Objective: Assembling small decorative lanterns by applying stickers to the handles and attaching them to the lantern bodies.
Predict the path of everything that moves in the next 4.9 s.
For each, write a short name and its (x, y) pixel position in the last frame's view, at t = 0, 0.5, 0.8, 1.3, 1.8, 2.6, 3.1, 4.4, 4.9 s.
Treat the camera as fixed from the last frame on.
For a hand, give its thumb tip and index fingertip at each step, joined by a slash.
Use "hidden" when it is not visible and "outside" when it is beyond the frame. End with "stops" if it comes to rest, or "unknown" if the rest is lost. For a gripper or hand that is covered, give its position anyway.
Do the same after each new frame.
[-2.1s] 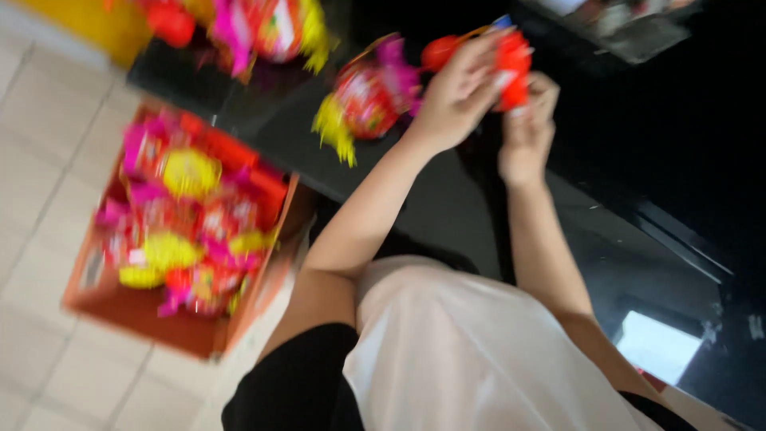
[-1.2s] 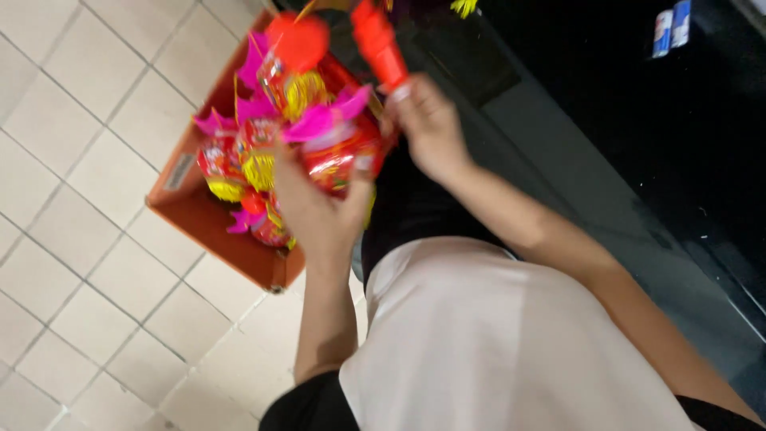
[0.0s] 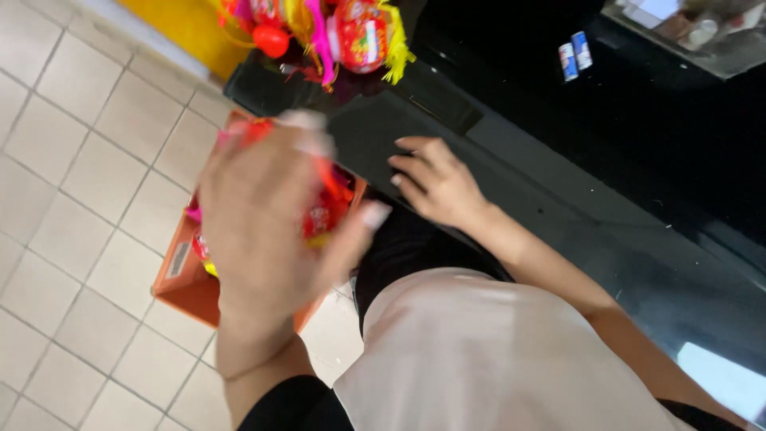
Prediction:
red lantern with pink roof and heart: hidden outside outside outside (641, 62) (663, 105) (590, 79) (491, 102) (484, 100)
red plastic handle tube: hidden hidden hidden hidden (597, 135) (600, 196) (562, 159) (583, 149) (579, 153)
left hand: (382, 200)/(329, 151) outside outside outside (573, 114)/(549, 34) (560, 80)/(576, 12) (562, 155)/(555, 69) (493, 127)/(455, 98) (481, 122)/(449, 96)
right hand: (395, 177)/(393, 161) (488, 124)/(488, 110) (487, 122)/(488, 108) (496, 118)/(537, 77) (603, 141)/(664, 66) (613, 153)/(622, 93) (587, 106)/(580, 78) (593, 139)/(578, 125) (587, 139)/(574, 132)

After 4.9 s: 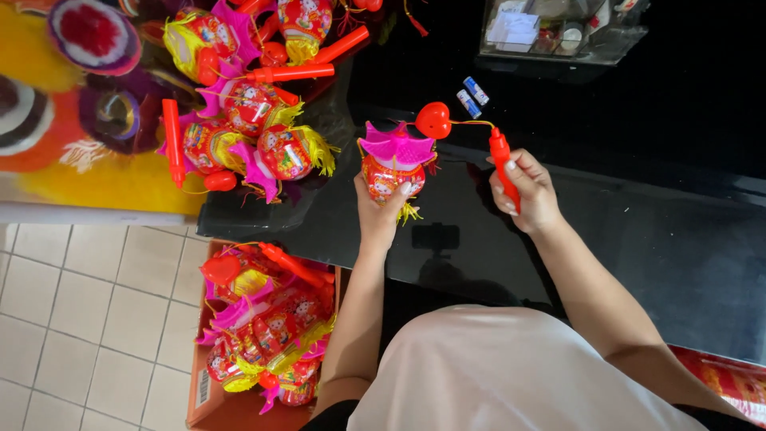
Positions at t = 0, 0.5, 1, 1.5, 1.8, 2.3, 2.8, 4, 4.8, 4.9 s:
red lantern with pink roof and heart: (393, 172) (371, 189) (352, 210) stops
red plastic handle tube: (506, 175) (493, 172) (487, 165) (472, 162) (486, 170) (490, 165) (494, 161) (496, 157) (479, 147) (463, 148)
left hand: (408, 182)/(377, 166) (404, 195)/(344, 188) (468, 143)/(475, 124) (455, 145)/(457, 129) (454, 146)/(453, 134) (451, 142)/(450, 132) (451, 142)/(450, 132) (451, 140)/(448, 131) (454, 144)/(446, 141) (469, 148)/(449, 142)
right hand: (507, 162)/(494, 159) (490, 173)/(483, 149) (490, 176)/(490, 157) (485, 172)/(474, 187) (484, 175)/(487, 163) (491, 176)/(506, 164) (496, 172)/(505, 152) (506, 163)/(512, 150) (491, 162)/(505, 157) (468, 170)/(479, 163)

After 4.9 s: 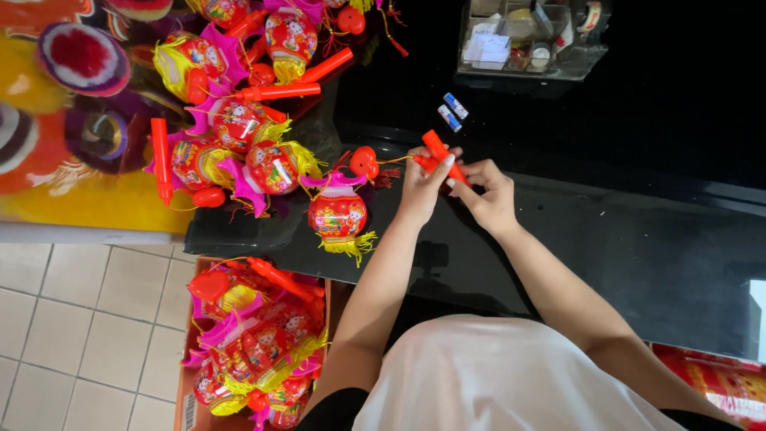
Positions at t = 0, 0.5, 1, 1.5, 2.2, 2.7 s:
red plastic handle tube: (445, 159) (431, 155) (436, 154) (430, 160) (434, 161) (428, 155)
blue and white battery: (456, 105) (453, 105) (466, 103) (456, 123) (458, 123) hidden
left hand: (451, 160)/(432, 155) (429, 149)/(419, 151) (435, 149)/(428, 150) (430, 160)/(416, 162) (436, 163)/(420, 165) (429, 156)/(415, 161)
right hand: (451, 180)/(460, 172) (459, 113)/(451, 95) (476, 111)/(467, 102) (470, 122)/(459, 108) (469, 119)/(471, 112) (446, 109)/(452, 81)

